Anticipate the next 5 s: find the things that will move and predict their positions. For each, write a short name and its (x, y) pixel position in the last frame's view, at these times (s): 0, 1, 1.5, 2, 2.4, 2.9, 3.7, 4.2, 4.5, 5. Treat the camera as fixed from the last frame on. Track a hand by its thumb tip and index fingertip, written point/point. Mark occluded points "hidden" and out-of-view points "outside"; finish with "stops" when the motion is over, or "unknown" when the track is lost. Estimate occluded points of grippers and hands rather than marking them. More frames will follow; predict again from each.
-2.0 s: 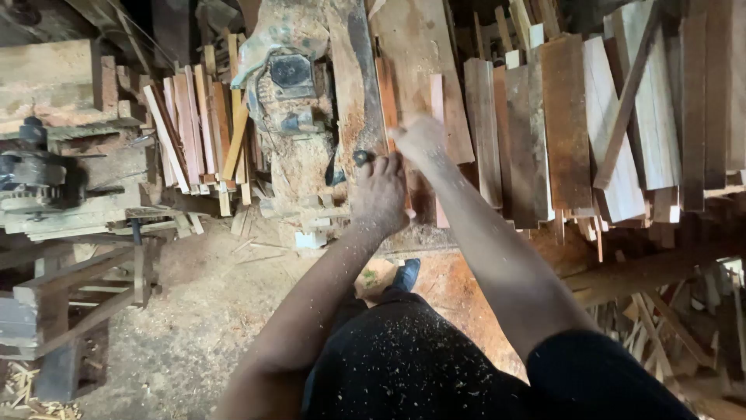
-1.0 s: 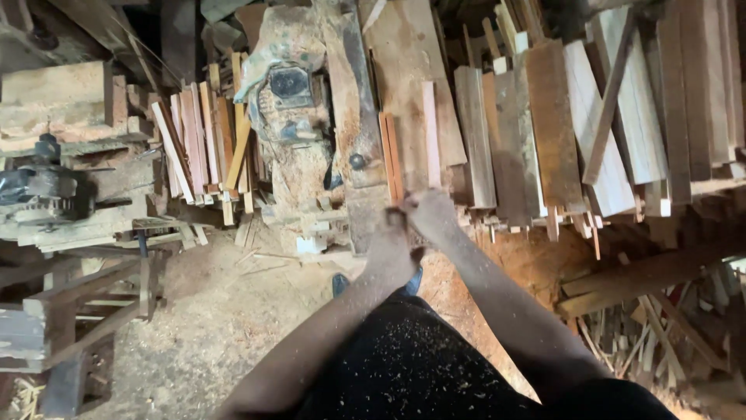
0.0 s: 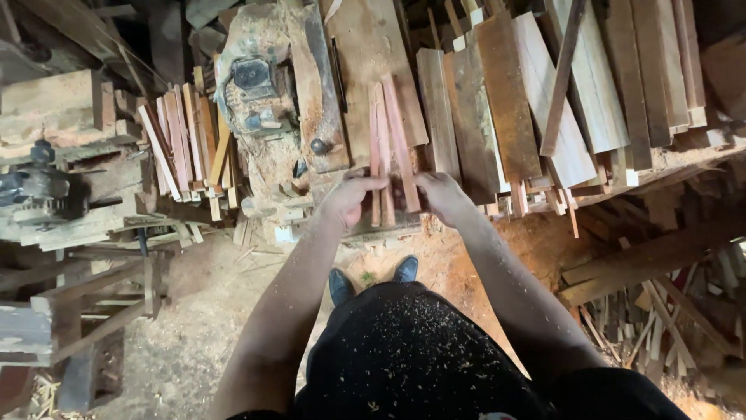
reddish wood strip: (381, 154) (384, 137) (335, 123) (192, 115) (202, 134) stops
pink wood strip: (400, 144) (402, 132) (337, 116) (170, 107) (187, 127) (188, 124) hidden hidden hidden hidden
pale wooden board: (438, 117) (438, 117) (438, 117) (438, 117) (438, 117) (438, 117) (438, 117) (435, 103) (431, 111) (412, 135)
left hand: (392, 181)/(387, 171) (403, 180)/(399, 176) (353, 196)/(347, 174) (182, 167)/(184, 153) (197, 165)/(198, 158) (190, 169)/(193, 164) (400, 161)/(402, 149) (448, 166)/(436, 172) (429, 169)/(422, 169) (395, 179)/(403, 184)
right hand: (413, 176)/(412, 184) (399, 205)/(397, 192) (347, 208)/(354, 182) (204, 185)/(217, 165) (204, 178)/(215, 166) (204, 173)/(203, 153) (403, 154)/(412, 136) (443, 160)/(444, 149) (436, 130)/(443, 140) (397, 133)/(418, 128)

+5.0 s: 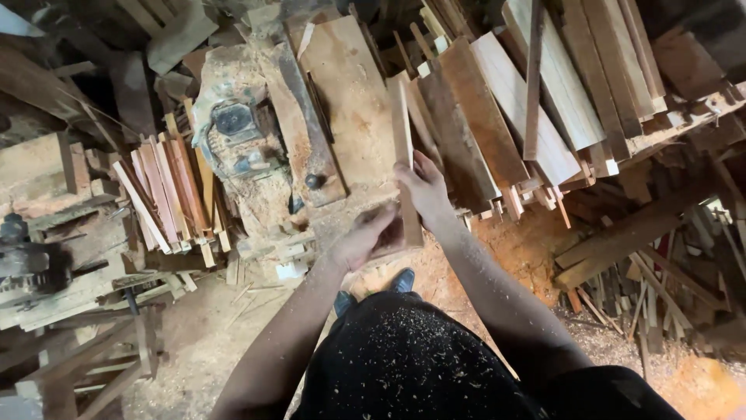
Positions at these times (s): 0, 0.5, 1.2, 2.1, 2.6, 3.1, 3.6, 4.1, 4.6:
pale wooden board: (406, 161) (378, 200) (366, 198) (361, 184) (356, 172) (351, 158) (348, 145) (343, 130) (352, 159)
left hand: (398, 208)/(405, 211) (389, 247)/(379, 236) (373, 244)/(366, 232) (366, 232)/(362, 221) (387, 250)/(357, 208) (375, 236)/(354, 194) (369, 218)/(349, 180) (358, 201)/(346, 170) (374, 211)/(355, 196)
right hand: (393, 164)/(410, 154) (348, 211)/(387, 185) (345, 205)/(374, 194) (343, 188)/(368, 177) (340, 175)/(364, 164) (336, 160)/(358, 151) (347, 156)/(361, 152) (350, 139)/(354, 131) (358, 168)/(360, 161)

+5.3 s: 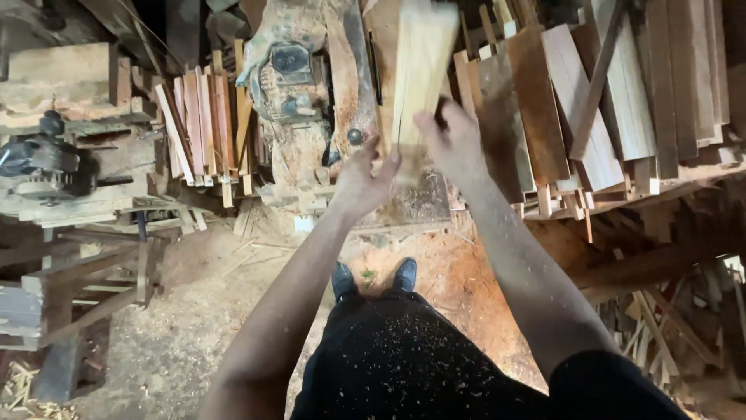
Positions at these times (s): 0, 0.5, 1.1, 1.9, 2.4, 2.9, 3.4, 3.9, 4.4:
pale wooden board: (420, 87) (402, 172) (399, 155) (396, 132) (393, 115) (390, 96) (400, 140) (432, 127) (435, 124)
left hand: (407, 161)/(391, 150) (404, 212)/(395, 207) (418, 230)/(390, 179) (400, 213)/(391, 163) (396, 191)/(388, 146) (388, 168)/(387, 131) (411, 199)/(390, 185) (426, 182)/(424, 170) (358, 152)/(354, 137)
right hand: (411, 120)/(415, 121) (371, 167)/(404, 162) (377, 150)/(405, 152) (374, 127)/(405, 126) (388, 133)/(400, 135) (384, 115)/(398, 115) (399, 166)/(411, 171) (426, 141)/(436, 136) (376, 142)/(383, 146)

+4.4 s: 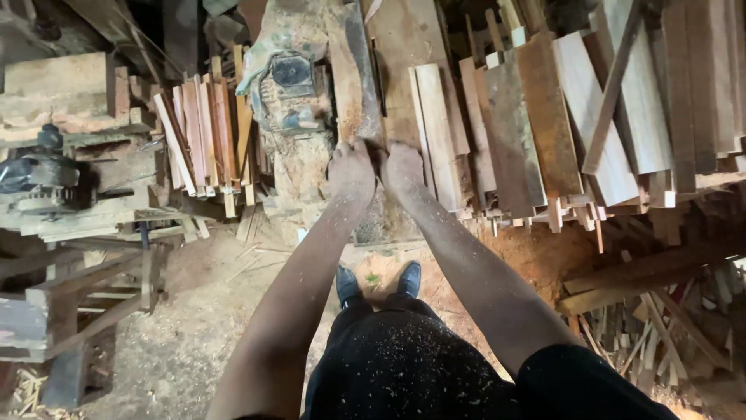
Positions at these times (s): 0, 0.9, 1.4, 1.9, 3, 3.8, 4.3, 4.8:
pale wooden board: (439, 136) (439, 136) (439, 136) (439, 136) (439, 136) (471, 116) (417, 159) (400, 172)
left hand: (360, 162)/(356, 146) (361, 180)/(350, 163) (361, 187)/(350, 171) (363, 186)/(351, 170) (366, 147)/(363, 143) (441, 178)/(437, 168) (417, 180)/(414, 188) (408, 210)/(396, 205)
right hand: (378, 150)/(386, 153) (377, 158)/(378, 152) (378, 156)/(381, 151) (375, 158)/(379, 152) (390, 152)/(393, 156) (458, 126)/(464, 140) (420, 161)/(423, 164) (381, 168)/(405, 168)

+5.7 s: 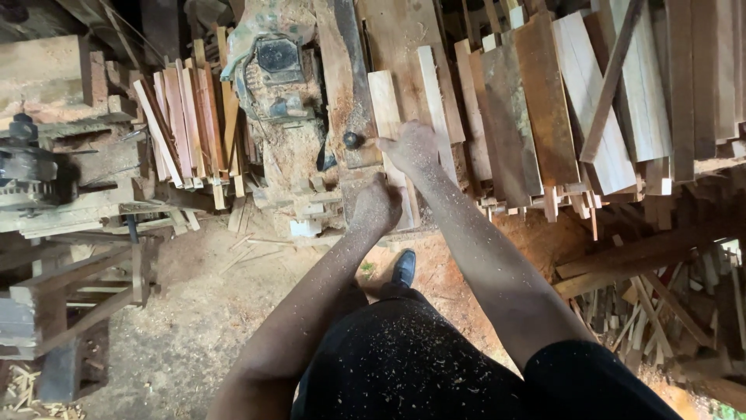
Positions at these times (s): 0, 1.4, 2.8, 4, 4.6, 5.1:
pale wooden board: (394, 149) (383, 99) (401, 175) (395, 171) (394, 164) (392, 154)
left hand: (402, 192)/(386, 183) (386, 178)/(381, 131) (401, 202)/(397, 217) (399, 214)/(388, 201) (395, 206)/(388, 194) (398, 240)/(390, 179)
right hand: (373, 142)/(397, 143) (384, 124)/(396, 126) (420, 193)/(402, 161) (388, 146)/(397, 141) (389, 136)/(397, 134) (383, 130)/(392, 128)

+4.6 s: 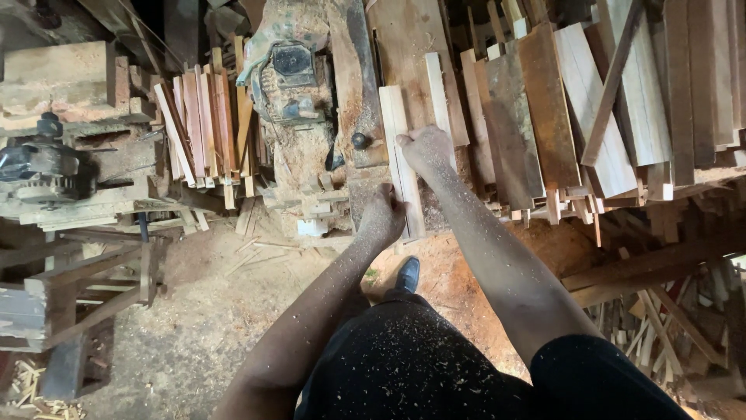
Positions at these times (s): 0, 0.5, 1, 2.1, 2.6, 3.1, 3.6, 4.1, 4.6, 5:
pale wooden board: (402, 162) (400, 153) (398, 138) (391, 96) (405, 163) (438, 131) (406, 172) (398, 164) (395, 152) (393, 139)
thin pale wood strip: hidden hidden hidden hidden (392, 156) (430, 125) (430, 117) stops
left hand: (402, 204)/(395, 193) (405, 236)/(397, 177) (401, 216)/(395, 164) (394, 167)/(389, 125) (414, 217)/(405, 194) (444, 168)/(432, 148) (406, 199)/(400, 191) (402, 206)/(396, 204) (398, 193)/(394, 191) (407, 187)/(392, 170)
right hand: (397, 137)/(405, 136) (392, 131)/(401, 130) (389, 126)/(399, 124) (384, 112)/(396, 115) (402, 181)/(411, 174) (454, 138)/(460, 129) (394, 174)/(407, 173) (382, 158)/(400, 164) (383, 147)/(399, 149) (380, 137)/(397, 139)

